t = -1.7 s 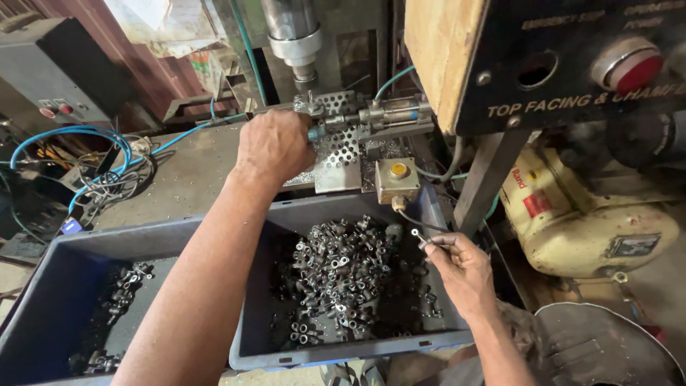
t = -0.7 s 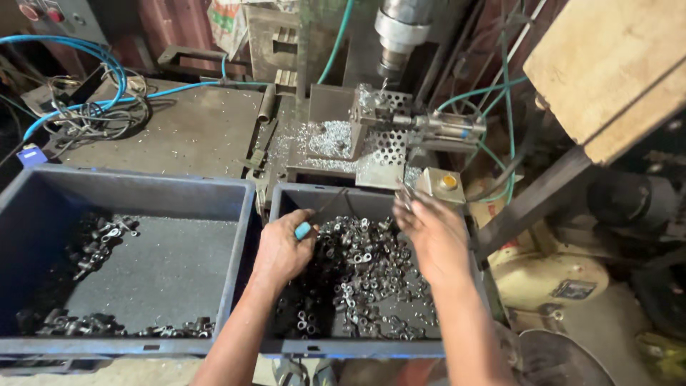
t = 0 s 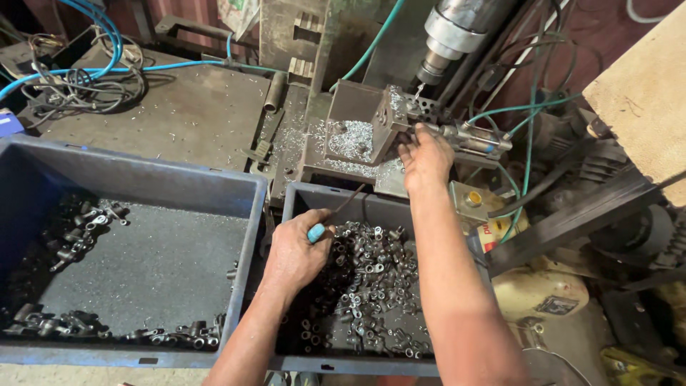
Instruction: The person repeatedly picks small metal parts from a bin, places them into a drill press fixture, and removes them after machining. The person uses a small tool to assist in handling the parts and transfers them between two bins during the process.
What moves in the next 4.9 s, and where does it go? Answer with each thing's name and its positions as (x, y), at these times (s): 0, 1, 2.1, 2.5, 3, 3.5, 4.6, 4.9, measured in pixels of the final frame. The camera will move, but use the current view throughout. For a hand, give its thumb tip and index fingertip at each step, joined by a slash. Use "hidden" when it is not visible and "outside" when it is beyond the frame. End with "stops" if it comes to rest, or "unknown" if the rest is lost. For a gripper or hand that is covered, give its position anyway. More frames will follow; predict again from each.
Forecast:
thin hand tool with teal handle: (327, 221) (326, 211) (125, 282) (118, 280) (140, 258) (354, 264) (325, 289) (335, 282)
left hand: (330, 229)/(327, 213) (337, 218)/(328, 197) (139, 318)/(130, 316) (121, 314)/(109, 314) (164, 291)/(143, 292) (391, 292)/(376, 286) (354, 310)/(349, 297) (341, 318)/(326, 254)
right hand: (419, 126)/(421, 126) (405, 309)/(416, 291) (382, 326)/(388, 300) (405, 320)/(402, 279) (391, 316)/(388, 296) (388, 314)/(395, 279) (428, 306)/(431, 279) (429, 299)/(437, 275)

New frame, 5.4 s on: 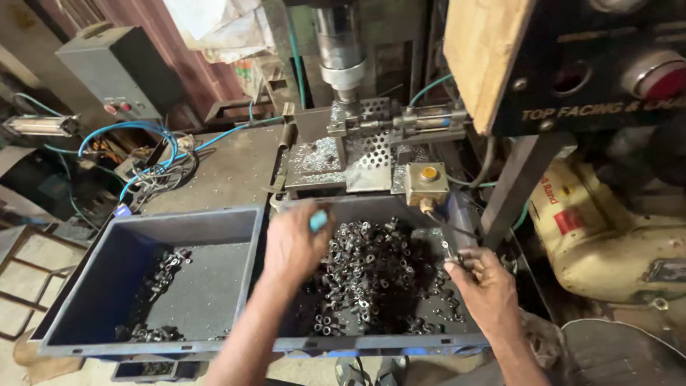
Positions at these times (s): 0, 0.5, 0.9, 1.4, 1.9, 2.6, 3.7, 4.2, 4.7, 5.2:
thin hand tool with teal handle: (318, 219) (349, 132) (338, 126) (310, 238) (311, 233) (312, 232) (307, 240) (304, 244) (211, 259) (202, 313)
small metal clevis part: hidden (449, 250) (449, 251) (454, 246) (369, 150) (354, 126) stops
left hand: (328, 218)/(321, 213) (333, 139)/(333, 137) (335, 144)/(336, 133) (314, 245)/(312, 232) (313, 241)/(311, 227) (314, 239)/(311, 225) (312, 244)/(310, 229) (312, 242)/(310, 227) (215, 270)/(212, 266) (216, 332)/(210, 333)
right hand: (449, 266)/(457, 253) (454, 262)/(454, 253) (460, 263)/(459, 256) (470, 255)/(469, 246) (386, 147)/(388, 147) (386, 150)/(390, 142) unknown

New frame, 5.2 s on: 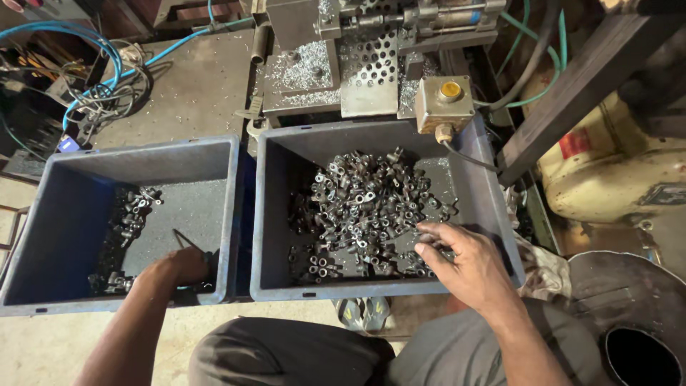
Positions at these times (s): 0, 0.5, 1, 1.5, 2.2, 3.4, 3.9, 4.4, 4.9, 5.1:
thin hand tool with teal handle: (187, 253) (197, 248) (251, 202) (118, 246) (133, 256) (151, 290) (151, 289) (155, 290) (154, 275) (154, 275)
left hand: (204, 271)/(198, 272) (205, 271)/(199, 268) (275, 221)/(271, 210) (164, 246)/(160, 241) (172, 254)/(169, 253) (166, 275)/(163, 278) (167, 275)/(161, 276) (169, 281)/(170, 272) (162, 273)/(166, 263) (162, 270)/(164, 261)
right hand: (421, 248)/(422, 226) (419, 246)/(421, 225) (406, 253)/(407, 231) (418, 252)/(418, 232) (333, 248)/(338, 239) (343, 202)/(338, 203) (346, 182)/(351, 193) (357, 270)/(348, 257) (353, 267)/(358, 265) (357, 271)/(347, 265)

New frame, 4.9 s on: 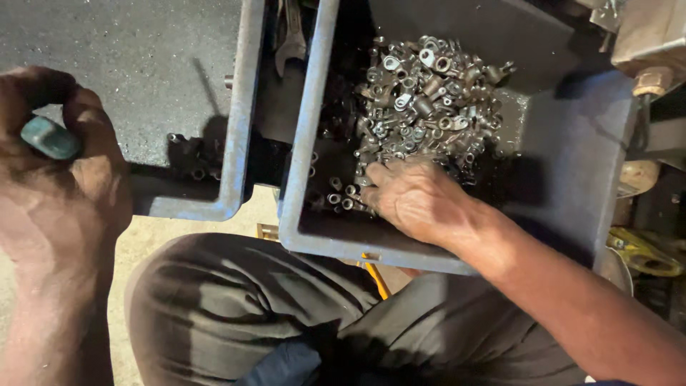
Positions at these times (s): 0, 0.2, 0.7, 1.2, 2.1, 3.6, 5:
thin hand tool with teal handle: (48, 136) (49, 137) (33, 112) (15, 85) outside (387, 39) (392, 30)
small metal clevis part: hidden hidden (415, 168) (504, 175) (635, 152) outside outside
left hand: (68, 137)/(75, 118) (70, 132)/(71, 114) (89, 128)/(80, 125) (84, 109)/(78, 110) outside (390, 56)/(386, 24) (392, 53)/(394, 15)
right hand: (380, 201)/(384, 199) (386, 209)/(371, 196) (421, 190)/(406, 164) (494, 170)/(478, 138) (559, 149)/(564, 140) outside (658, 37)/outside

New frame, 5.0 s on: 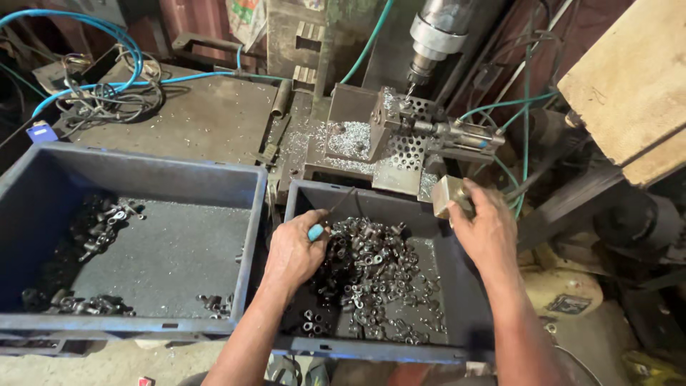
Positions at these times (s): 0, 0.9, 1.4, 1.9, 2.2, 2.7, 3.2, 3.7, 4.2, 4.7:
thin hand tool with teal handle: (325, 219) (170, 189) (72, 210) (122, 246) (148, 258) (148, 255) (162, 253) (155, 253) (208, 250) (404, 249)
blue bin with few parts: (129, 241) (129, 241) (129, 241) (129, 241) (112, 275) (128, 272) (137, 270) stops
small metal clevis part: hidden hidden hidden hidden hidden hidden hidden hidden (253, 260) (428, 286)
left hand: (326, 229)/(325, 212) (177, 196)/(174, 170) (99, 232)/(90, 233) (128, 267)/(117, 266) (166, 278)/(143, 276) (155, 275)/(149, 270) (176, 275)/(164, 267) (167, 274)/(157, 272) (241, 265)/(242, 253) (399, 282)/(399, 242)
right hand: (452, 202)/(467, 177) (407, 309)/(418, 279) (419, 320)/(426, 296) (407, 327)/(407, 296) (417, 325)/(412, 290) (394, 316)/(400, 288) (392, 315)/(398, 288) (390, 315)/(395, 289) (391, 311)/(391, 285) (418, 292)/(413, 282)

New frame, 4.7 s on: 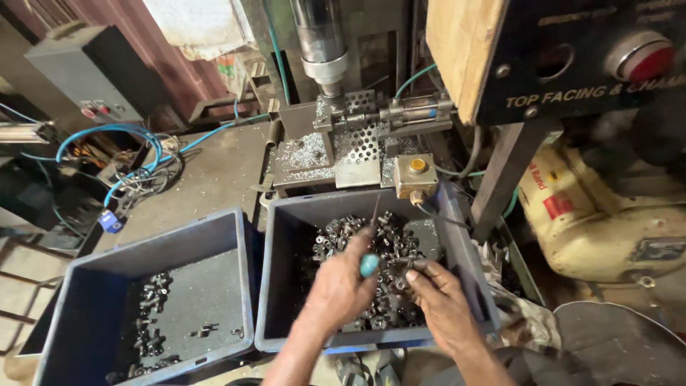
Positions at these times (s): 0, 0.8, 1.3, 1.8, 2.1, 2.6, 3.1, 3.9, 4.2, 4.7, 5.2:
thin hand tool with teal handle: (372, 238) (316, 118) (291, 221) (302, 222) (300, 221) (300, 220) (299, 219) (182, 289) (193, 307) (187, 303) (175, 299)
small metal clevis part: (403, 268) (403, 271) (400, 279) (351, 144) (360, 124) (350, 120) (338, 122) stops
small metal clevis part: (204, 331) (204, 331) (204, 331) (204, 331) (204, 331) (204, 331) (204, 331) hidden hidden hidden (216, 306)
left hand: (373, 270)/(367, 232) (322, 132)/(319, 125) (298, 229)/(290, 217) (305, 232)/(300, 217) (305, 230)/(300, 216) (304, 229)/(299, 215) (302, 228)/(299, 213) (186, 315)/(189, 308) (195, 334)/(199, 332) (200, 323)/(192, 322) (210, 317)/(205, 307)
right hand: (410, 276)/(405, 267) (396, 288)/(394, 270) (414, 274)/(411, 270) (371, 141)/(372, 138) (376, 118)/(381, 119) (360, 133)/(361, 124) (409, 189)/(416, 153) (381, 299)/(382, 267) (379, 303)/(381, 278) (383, 297)/(383, 281) (389, 293)/(389, 270)

